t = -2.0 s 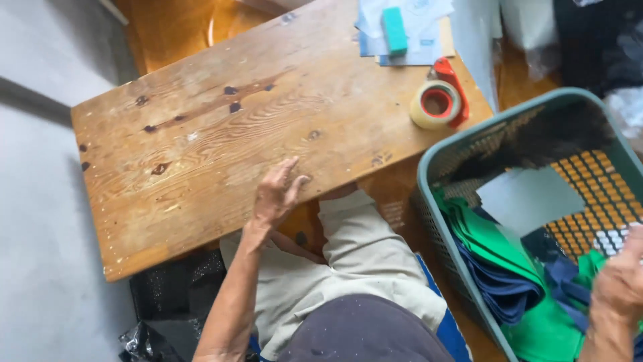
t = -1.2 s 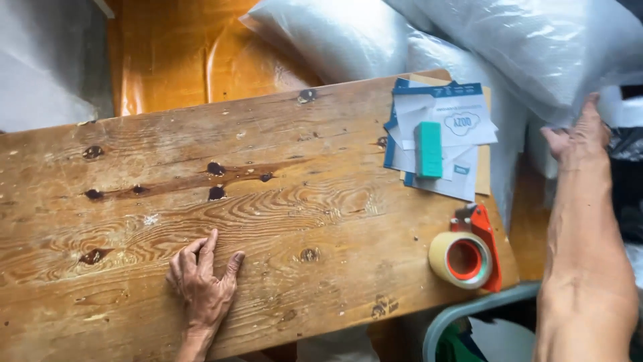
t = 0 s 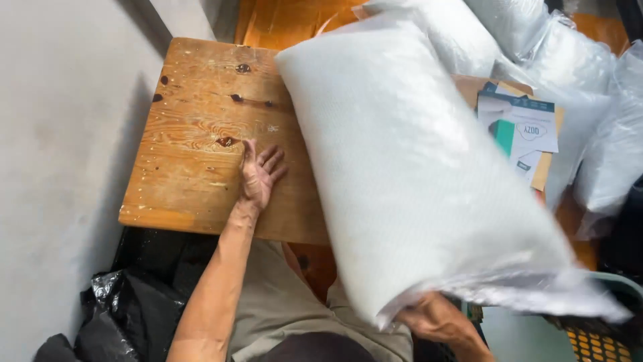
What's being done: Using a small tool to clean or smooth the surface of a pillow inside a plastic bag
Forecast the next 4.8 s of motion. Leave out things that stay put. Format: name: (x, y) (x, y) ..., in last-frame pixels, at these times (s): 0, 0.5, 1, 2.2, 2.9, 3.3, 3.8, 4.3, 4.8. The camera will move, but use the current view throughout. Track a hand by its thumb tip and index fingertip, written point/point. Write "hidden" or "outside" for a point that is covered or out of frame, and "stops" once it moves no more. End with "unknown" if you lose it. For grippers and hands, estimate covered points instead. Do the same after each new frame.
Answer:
white pillow in clear plastic bag: (417, 171) (362, 213) (318, 172) (309, 178) (320, 166) (321, 168) (321, 165) (323, 169) (323, 170)
left hand: (240, 140)/(252, 136) (262, 166)/(233, 158) (177, 162)/(94, 148) (210, 171)/(177, 147) (250, 116)/(221, 64) (311, 175)/(295, 121) (309, 148)/(294, 104) (307, 152)/(281, 106) (305, 152)/(276, 108)
right hand: (399, 305)/(398, 306) (406, 325)/(407, 306) (416, 220)/(433, 190) (379, 214)/(405, 173) (322, 147)/(347, 103) (318, 176)/(348, 126) (330, 135)/(353, 113) (345, 149)/(376, 110) (345, 151)/(377, 114)

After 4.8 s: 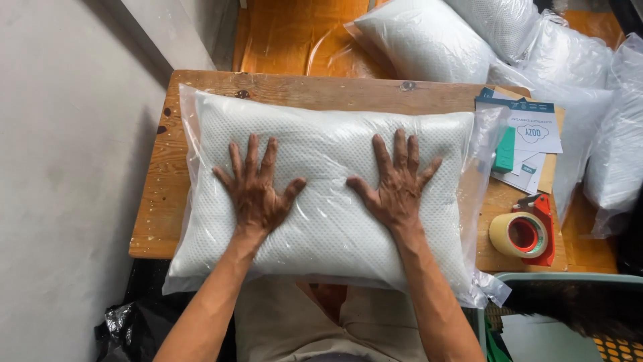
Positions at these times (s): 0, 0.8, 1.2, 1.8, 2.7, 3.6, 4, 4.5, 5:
white pillow in clear plastic bag: (327, 193) (326, 185) (330, 182) (326, 185) (329, 179) (334, 189) (338, 174) (347, 168) (345, 160)
left hand: (308, 177)/(277, 137) (306, 168)/(276, 125) (288, 130)/(242, 110) (215, 147)/(215, 153) (190, 133)/(191, 121) (195, 203)/(202, 212) (279, 292)/(281, 284) (308, 287)/(314, 295) (286, 276)/(286, 269)
right hand: (347, 173)/(375, 134) (345, 161)/(373, 123) (346, 146)/(368, 119) (335, 166)/(367, 130) (391, 187)/(425, 149) (397, 222)/(441, 191) (377, 150)/(407, 123) (292, 267)/(278, 244) (361, 282)/(398, 238)

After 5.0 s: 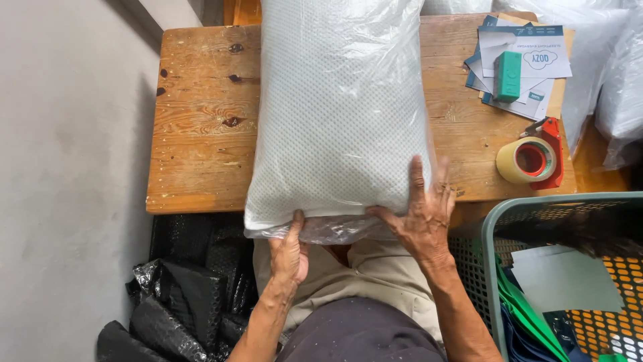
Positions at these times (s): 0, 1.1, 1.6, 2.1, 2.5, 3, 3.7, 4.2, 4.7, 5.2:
white pillow in clear plastic bag: (342, 90) (317, 114) (320, 108) (320, 103) (320, 105) (330, 101) (336, 110) (329, 111) (329, 113) (324, 125)
small green brush: (507, 76) (507, 76) (507, 76) (507, 76) (507, 76) (507, 76) (507, 76) (507, 76) (515, 43) (323, 50)
left hand: (295, 213)/(295, 210) (199, 117)/(153, 77) (300, 98)/(264, 69) (303, 90)/(266, 59) (249, 114)/(194, 96) (309, 83)/(283, 30) (355, 90)/(322, 42) (351, 94)/(323, 42) (354, 123)/(345, 65) (362, 166)/(356, 108)
right hand: (366, 209)/(399, 160) (391, 133)/(427, 77) (346, 110)/(353, 55) (342, 101)/(355, 53) (391, 101)/(434, 61) (379, 95)/(420, 57) (391, 111)/(422, 62) (483, 97)/(491, 89) (506, 56)/(521, 45) (330, 63)/(319, 47)

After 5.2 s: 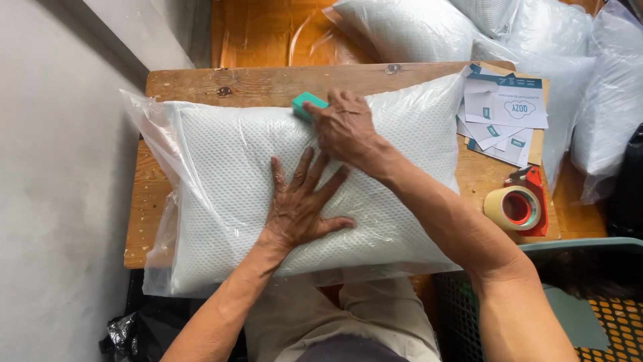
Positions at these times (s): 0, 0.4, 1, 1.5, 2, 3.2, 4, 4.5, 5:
small green brush: (314, 109) (491, 102) (437, 102) (424, 93) (445, 139) (433, 109) (313, 75) (390, 100) (434, 81)
left hand: (355, 228)/(349, 171) (357, 229)/(350, 172) (358, 229)/(350, 170) (354, 229)/(319, 154) (352, 230)/(302, 141) (355, 215)/(309, 141) (355, 219)/(316, 147) (353, 220)/(316, 145) (354, 217)/(315, 141)
right hand: (321, 121)/(310, 104) (486, 110)/(491, 108) (427, 119)/(430, 97) (422, 119)/(450, 89) (435, 154)/(443, 131) (429, 121)/(440, 95) (314, 83)/(318, 59) (389, 111)/(385, 111) (433, 112)/(451, 83)

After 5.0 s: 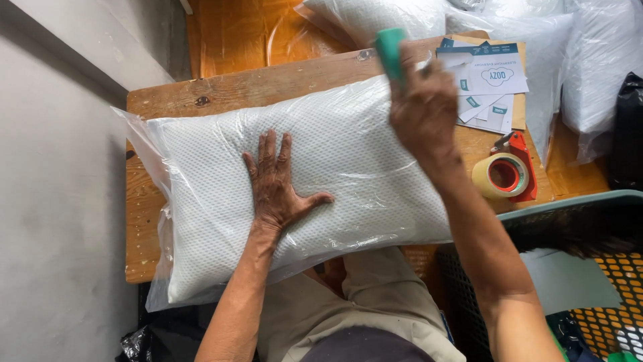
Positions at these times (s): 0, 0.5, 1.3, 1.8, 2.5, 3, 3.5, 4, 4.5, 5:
white pillow in clear plastic bag: (301, 181) (304, 181) (298, 173) (307, 166) (297, 169) stops
small green brush: (394, 57) (428, 118) (408, 132) (456, 129) (435, 162) (328, 192) (438, 178) (331, 224) (440, 197) (372, 226)
left hand: (336, 203)/(287, 134) (335, 199)/(288, 131) (313, 171)/(281, 119) (315, 152)/(280, 112) (297, 132)/(277, 106) stops
right hand: (399, 88)/(412, 57) (422, 134)/(428, 115) (391, 160)/(393, 123) (436, 148)/(454, 113) (423, 170)/(431, 142) (338, 210)/(339, 164) (429, 187)/(439, 159) (345, 235)/(350, 197) (425, 206)/(444, 173) (375, 238)/(407, 211)

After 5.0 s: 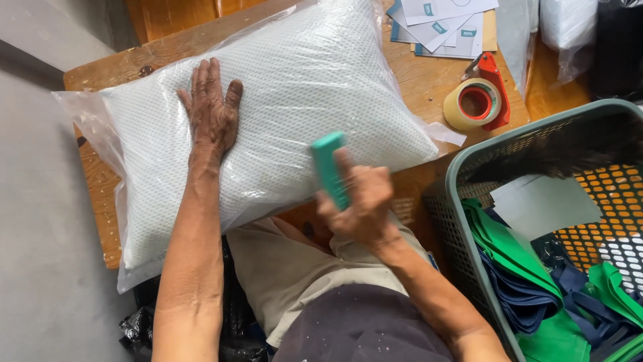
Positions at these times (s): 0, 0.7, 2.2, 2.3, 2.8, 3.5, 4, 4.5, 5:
white pillow in clear plastic bag: (256, 126) (259, 128) (265, 119) (262, 119) (257, 120) (253, 127) (251, 128) (244, 132) (244, 132)
small green brush: (332, 170) (441, 148) (566, 69) (562, 63) outside (434, 205) (276, 150) (389, 112) (272, 141)
left hand: (237, 82)/(215, 60) (238, 82)/(215, 59) (239, 84)/(214, 60) (238, 83)/(215, 58) (237, 86)/(211, 60) (233, 85)/(207, 63) (228, 89)/(209, 64) (247, 97)/(201, 55) (286, 155)/(256, 137)
right hand: (338, 182)/(363, 146) (413, 159)/(453, 137) (530, 81)/(565, 69) (519, 84)/(566, 72) outside (433, 224)/(425, 187) (294, 171)/(268, 141) (391, 128)/(426, 76) (293, 152)/(252, 78)

